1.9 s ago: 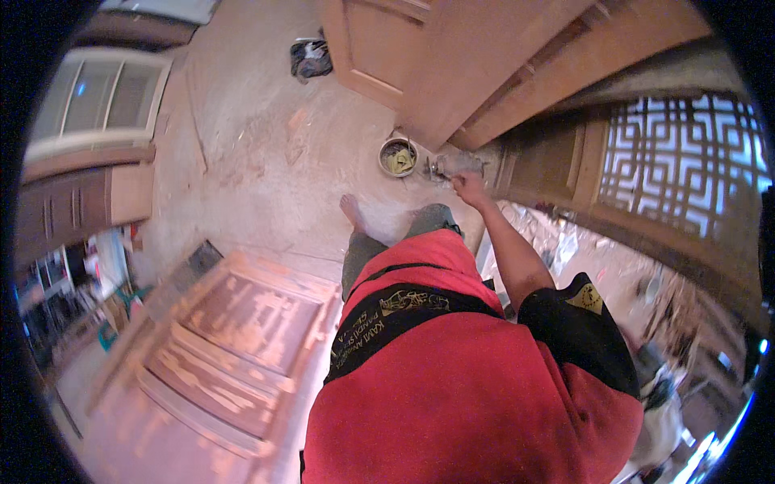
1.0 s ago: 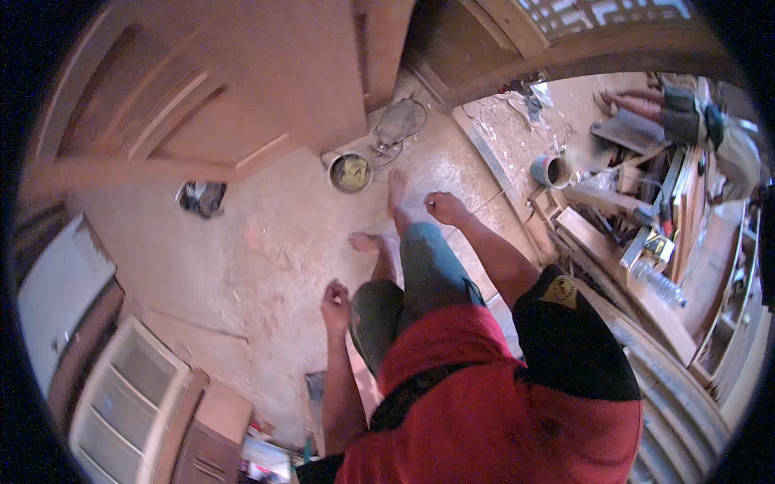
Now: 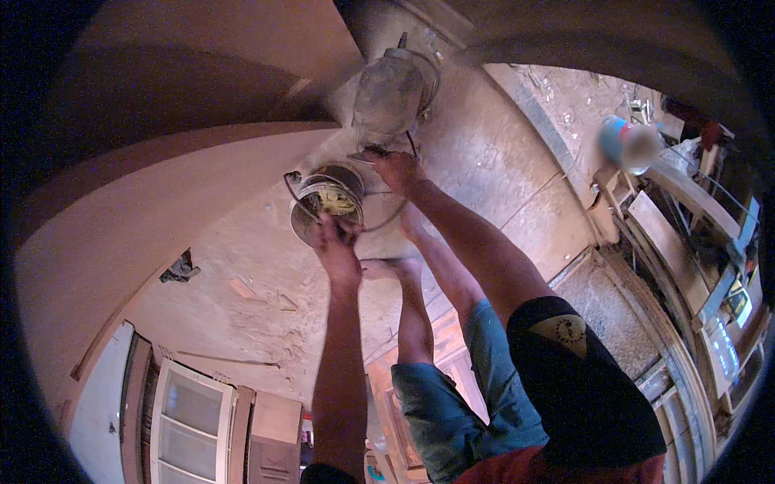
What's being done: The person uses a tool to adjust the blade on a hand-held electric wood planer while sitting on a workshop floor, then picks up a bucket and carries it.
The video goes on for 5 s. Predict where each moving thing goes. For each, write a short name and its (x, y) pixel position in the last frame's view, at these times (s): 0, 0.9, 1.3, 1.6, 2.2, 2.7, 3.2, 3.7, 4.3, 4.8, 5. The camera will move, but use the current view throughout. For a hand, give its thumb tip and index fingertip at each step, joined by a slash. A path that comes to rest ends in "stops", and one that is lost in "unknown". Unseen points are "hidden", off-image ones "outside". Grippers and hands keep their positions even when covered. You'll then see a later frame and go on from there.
grey electric grinder motor with round disc: (389, 103) (619, 452) (639, 417) (650, 387) (691, 320) hidden hidden hidden hidden hidden hidden
dark power cord with plug: (325, 221) (347, 481) outside (710, 355) hidden hidden hidden hidden hidden hidden hidden
left hand: (324, 214)/(332, 210) (326, 461)/(330, 455) (517, 477)/(512, 465) (685, 366)/(695, 332) unknown
right hand: (369, 167)/(367, 155) (615, 408)/(606, 385) (624, 397)/(621, 381) (626, 378)/(623, 366) (667, 318)/(658, 307) (744, 190)/(734, 184) unknown

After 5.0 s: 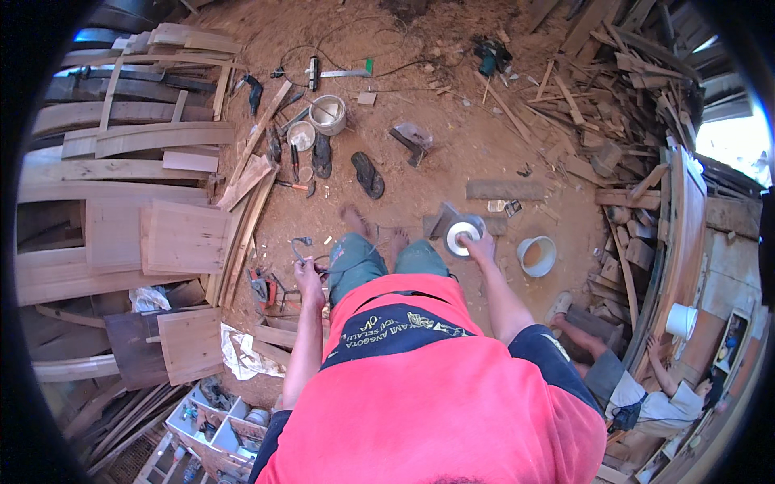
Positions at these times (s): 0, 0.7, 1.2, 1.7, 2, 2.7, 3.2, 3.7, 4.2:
grey electric grinder motor with round disc: (460, 234) (412, 143) (428, 163) (407, 201) (400, 206) (413, 192) (379, 140) (367, 124) (364, 140)
dark power cord with plug: (306, 259) (251, 229) (274, 255) (244, 258) (250, 256) (252, 209) (299, 299) (318, 289) (309, 298)
left hand: (309, 259)/(310, 259) (257, 224)/(257, 227) (269, 252)/(270, 251) (252, 258)/(251, 257) (253, 254)/(253, 252) (252, 221)/(258, 227) (288, 301)/(297, 305) (313, 300)/(323, 302) (309, 304)/(317, 306)
right hand: (461, 235)/(475, 226) (416, 146)/(430, 140) (435, 164)/(449, 158) (407, 195)/(421, 199) (396, 204)/(412, 207) (415, 197)/(433, 188) (382, 157)/(391, 144) (370, 144)/(370, 135) (361, 169)/(360, 168)

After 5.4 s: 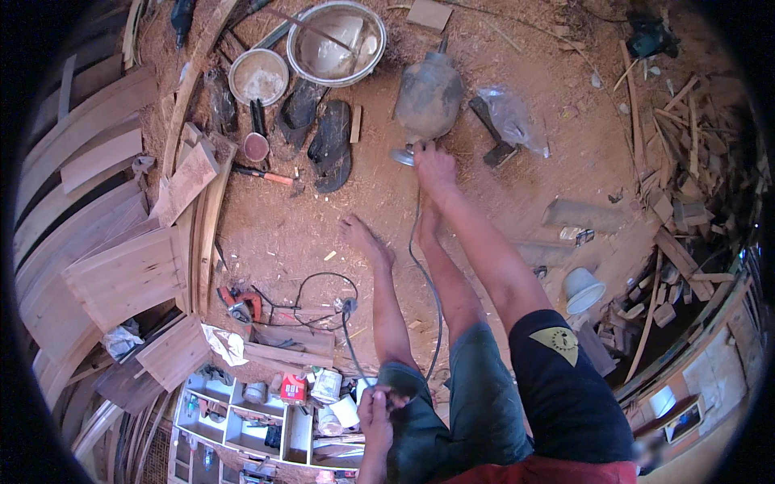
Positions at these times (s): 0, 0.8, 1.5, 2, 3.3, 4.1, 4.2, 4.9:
dark power cord with plug: (366, 380) hidden outside outside outside hidden hidden hidden
left hand: (377, 392)/(388, 391) (563, 298)/(553, 269) (316, 174)/(338, 174) (318, 140)/(338, 139) (325, 177)/(340, 181) (332, 363)/(312, 341) (332, 347)/(314, 327) (548, 374)/(548, 363)

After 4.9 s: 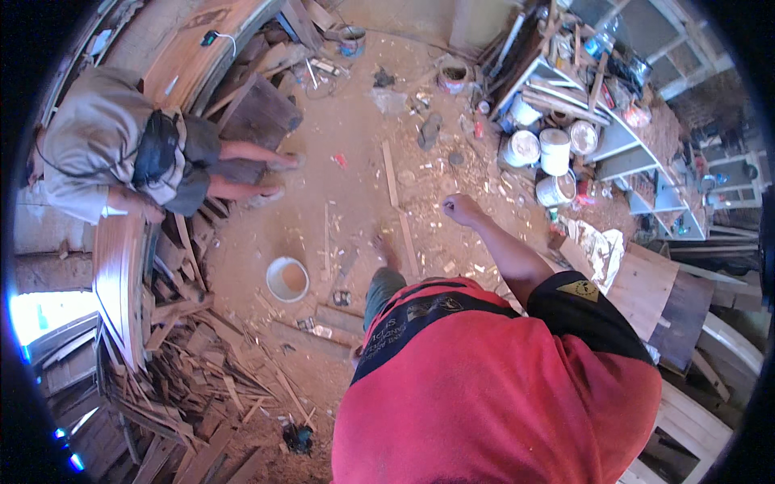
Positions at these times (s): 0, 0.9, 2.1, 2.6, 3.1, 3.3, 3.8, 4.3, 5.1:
stained paint bucket with dark liquid: (351, 42) (351, 42) (351, 42) (356, 47) (379, 41) (400, 32) (412, 19) (356, 71) (361, 250)
left hand: (357, 343)/(356, 343) (333, 135)/(329, 136) (362, 74)/(360, 81) (362, 84)/(366, 89) (385, 71)/(389, 77) (388, 69)/(388, 75) (416, 82)/(417, 90) (456, 131)/(456, 138) (495, 154)/(496, 156)
right hand: (439, 211)/(440, 209) (462, 84)/(463, 81) (395, 24)/(394, 24) (368, 46)/(376, 48) (384, 51)/(386, 52) (414, 35)/(417, 35) (424, 18)/(427, 21) (364, 56)/(365, 57) (346, 227)/(347, 227)

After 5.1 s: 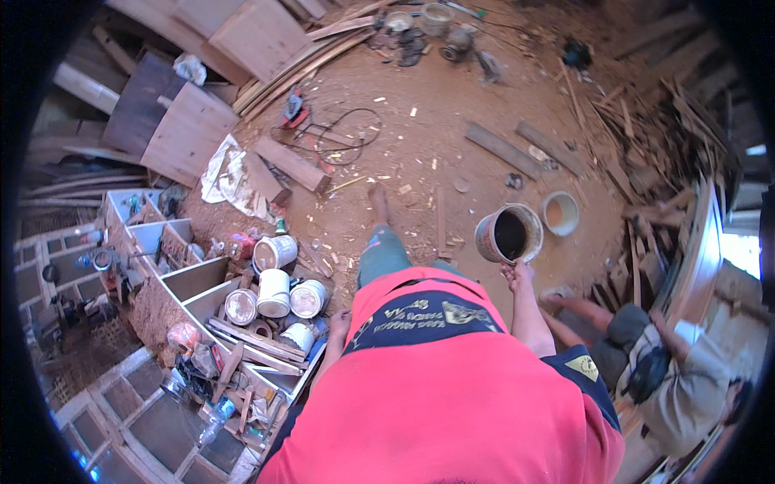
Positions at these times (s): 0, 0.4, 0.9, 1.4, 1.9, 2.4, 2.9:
stained paint bucket with dark liquid: (509, 235) (477, 164) (445, 110) (436, 63) (458, 63) (472, 76) (474, 72)
left hand: (354, 310)/(352, 307) (279, 180)/(279, 178) (293, 148)/(292, 151) (325, 135)/(325, 139) (374, 76)/(374, 83) (368, 83)/(367, 86) (393, 57)/(392, 62)
right hand: (519, 260)/(517, 259) (489, 188)/(487, 189) (460, 131)/(460, 134) (452, 79)/(453, 81) (462, 86)/(463, 89) (467, 95)/(470, 100) (455, 107)/(455, 113)

